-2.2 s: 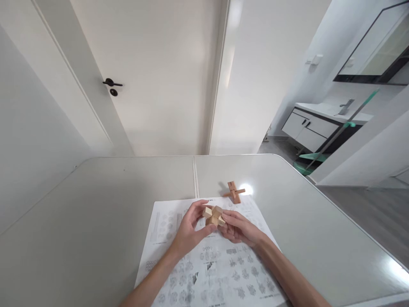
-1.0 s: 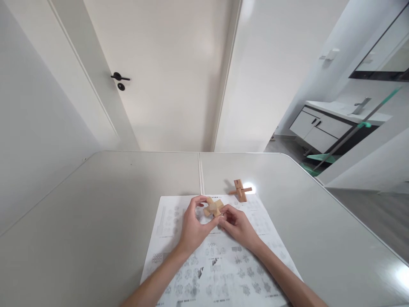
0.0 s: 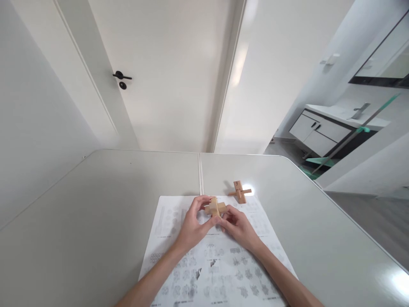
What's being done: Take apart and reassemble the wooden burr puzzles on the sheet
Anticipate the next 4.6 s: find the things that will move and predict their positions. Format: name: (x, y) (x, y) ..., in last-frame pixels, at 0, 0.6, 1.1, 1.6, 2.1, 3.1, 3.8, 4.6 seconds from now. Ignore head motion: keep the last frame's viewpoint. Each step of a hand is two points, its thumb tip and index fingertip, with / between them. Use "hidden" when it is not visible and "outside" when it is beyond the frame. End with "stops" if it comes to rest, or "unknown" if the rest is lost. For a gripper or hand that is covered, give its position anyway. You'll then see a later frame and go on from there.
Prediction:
light wooden burr puzzle: (215, 208) (203, 201) (213, 209) (215, 212) (210, 207) (205, 231) (209, 237) (197, 221)
left hand: (220, 216)/(212, 200) (197, 196)/(203, 199) (214, 209)/(210, 201) (223, 221)/(213, 205) (206, 204)/(199, 195) (207, 254)/(208, 220) (214, 257)/(213, 219) (205, 229)/(204, 209)
right hand: (218, 217)/(220, 220) (224, 208)/(222, 208) (227, 208)/(222, 211) (217, 222)/(222, 224) (219, 217)/(221, 216) (219, 222)/(212, 212) (220, 222)/(211, 218) (225, 215)/(218, 212)

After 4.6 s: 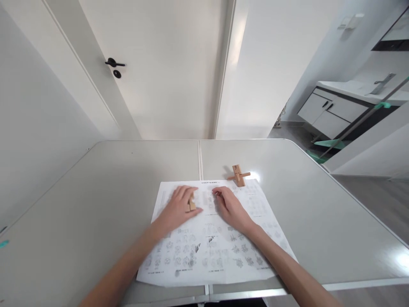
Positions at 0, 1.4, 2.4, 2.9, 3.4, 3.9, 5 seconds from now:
light wooden burr puzzle: (192, 203) (160, 193) stops
dark wooden cross puzzle: (238, 176) (238, 176) (238, 176) (237, 171) (227, 174) (212, 195) (207, 199)
left hand: (201, 210)/(200, 192) (206, 205)/(207, 208) (206, 204)/(207, 208) (205, 204)/(207, 208) (206, 204)/(207, 208) (211, 211)/(204, 182) (213, 221)/(209, 188)
right hand: (220, 197)/(213, 194) (220, 191)/(217, 196) (226, 184)/(233, 169) (226, 186)/(232, 170) (225, 184)/(224, 184) (220, 191)/(226, 205) (214, 197)/(211, 204)

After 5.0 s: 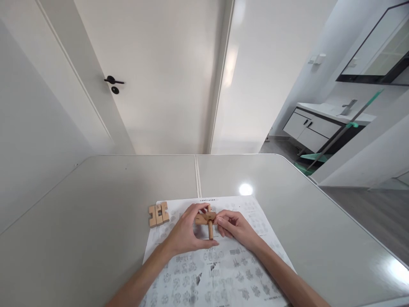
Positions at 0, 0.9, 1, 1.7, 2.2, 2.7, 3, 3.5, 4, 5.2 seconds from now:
dark wooden cross puzzle: (208, 219) (209, 218) (209, 220) (206, 215) (202, 209) (204, 206) (210, 215) (211, 217) (211, 215) (216, 213)
dark notched wooden puzzle piece: hidden hidden hidden (216, 198) (213, 205) stops
left hand: (218, 245)/(211, 207) (218, 247)/(211, 207) (218, 247)/(211, 207) (215, 237)/(208, 204) (204, 216)/(204, 202) (207, 216)/(206, 203) (217, 232)/(210, 205) (217, 236)/(208, 204) (216, 238)/(207, 204) (210, 228)/(207, 235)
right hand: (218, 218)/(214, 225) (220, 216)/(216, 214) (220, 216)/(216, 214) (229, 200)/(226, 201) (223, 206)/(222, 207) (218, 219)/(217, 201) (214, 226)/(207, 210) (214, 224)/(207, 211) (214, 224)/(207, 211) (222, 213)/(214, 205)

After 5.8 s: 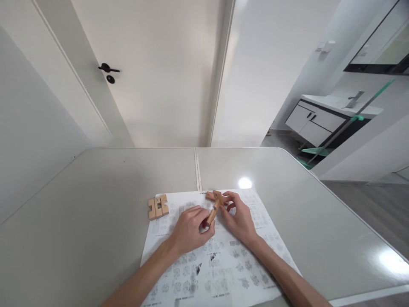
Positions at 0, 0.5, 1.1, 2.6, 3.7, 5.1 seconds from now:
dark notched wooden puzzle piece: (211, 196) (211, 196) (211, 196) (211, 196) (211, 196) (210, 211)
left hand: (210, 221)/(205, 229) (209, 222)/(206, 229) (209, 219)/(204, 228) (215, 220)/(204, 231) (209, 213)/(196, 226) (200, 210)/(200, 205)
right hand: (224, 206)/(224, 198) (222, 206)/(223, 198) (221, 204)/(219, 204) (224, 204)/(219, 201) (230, 195)/(225, 197) (222, 203)/(216, 200)

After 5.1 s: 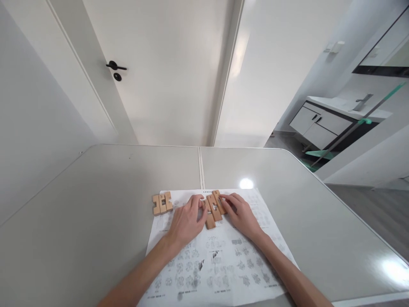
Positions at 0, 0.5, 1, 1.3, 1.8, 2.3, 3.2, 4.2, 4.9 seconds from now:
light wooden burr puzzle: (162, 203) (162, 203) (162, 203) (162, 203) (163, 203) (162, 204) (153, 201) (158, 208) (158, 209)
dark wooden cross puzzle: (214, 209) (209, 210) (195, 202) (190, 199) (184, 201) (184, 201) (187, 200) (179, 202) (179, 202)
dark notched wooden puzzle piece: (214, 208) hidden hidden hidden (184, 201) (184, 201) (184, 202) (179, 202) (179, 202)
left hand: (203, 208)/(203, 203) (217, 223)/(215, 207) (201, 205)/(201, 199) (194, 201)/(194, 195) (172, 209)/(168, 192) (173, 210)/(169, 195) (185, 212)/(191, 203) (171, 216)/(171, 191) (161, 221)/(155, 200)
right hand: (225, 201)/(219, 198) (219, 211)/(210, 207) (219, 212)/(211, 204) (219, 212)/(212, 205) (220, 211)/(214, 207) stops

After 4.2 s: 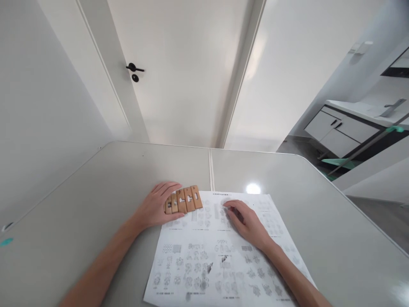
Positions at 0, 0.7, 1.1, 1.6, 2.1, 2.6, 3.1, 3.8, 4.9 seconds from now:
light wooden burr puzzle: (171, 204) (170, 205) (171, 206) (171, 207) (171, 207) (171, 207) (169, 204) (236, 212) (226, 206)
left hand: (184, 212)/(184, 188) (173, 217)/(168, 196) (177, 216)/(172, 200) (178, 215)/(175, 199) (177, 215)/(174, 199) (177, 215)/(174, 200) (176, 212)/(173, 195) (238, 226)/(233, 196) (230, 218)/(224, 195)
right hand: (233, 211)/(227, 208) (233, 212)/(228, 209) (232, 212)/(228, 209) (232, 213)/(227, 209) (232, 213)/(227, 209) (233, 212)/(227, 209) (233, 211)/(228, 208) (240, 205)/(228, 198) (238, 204)/(238, 200)

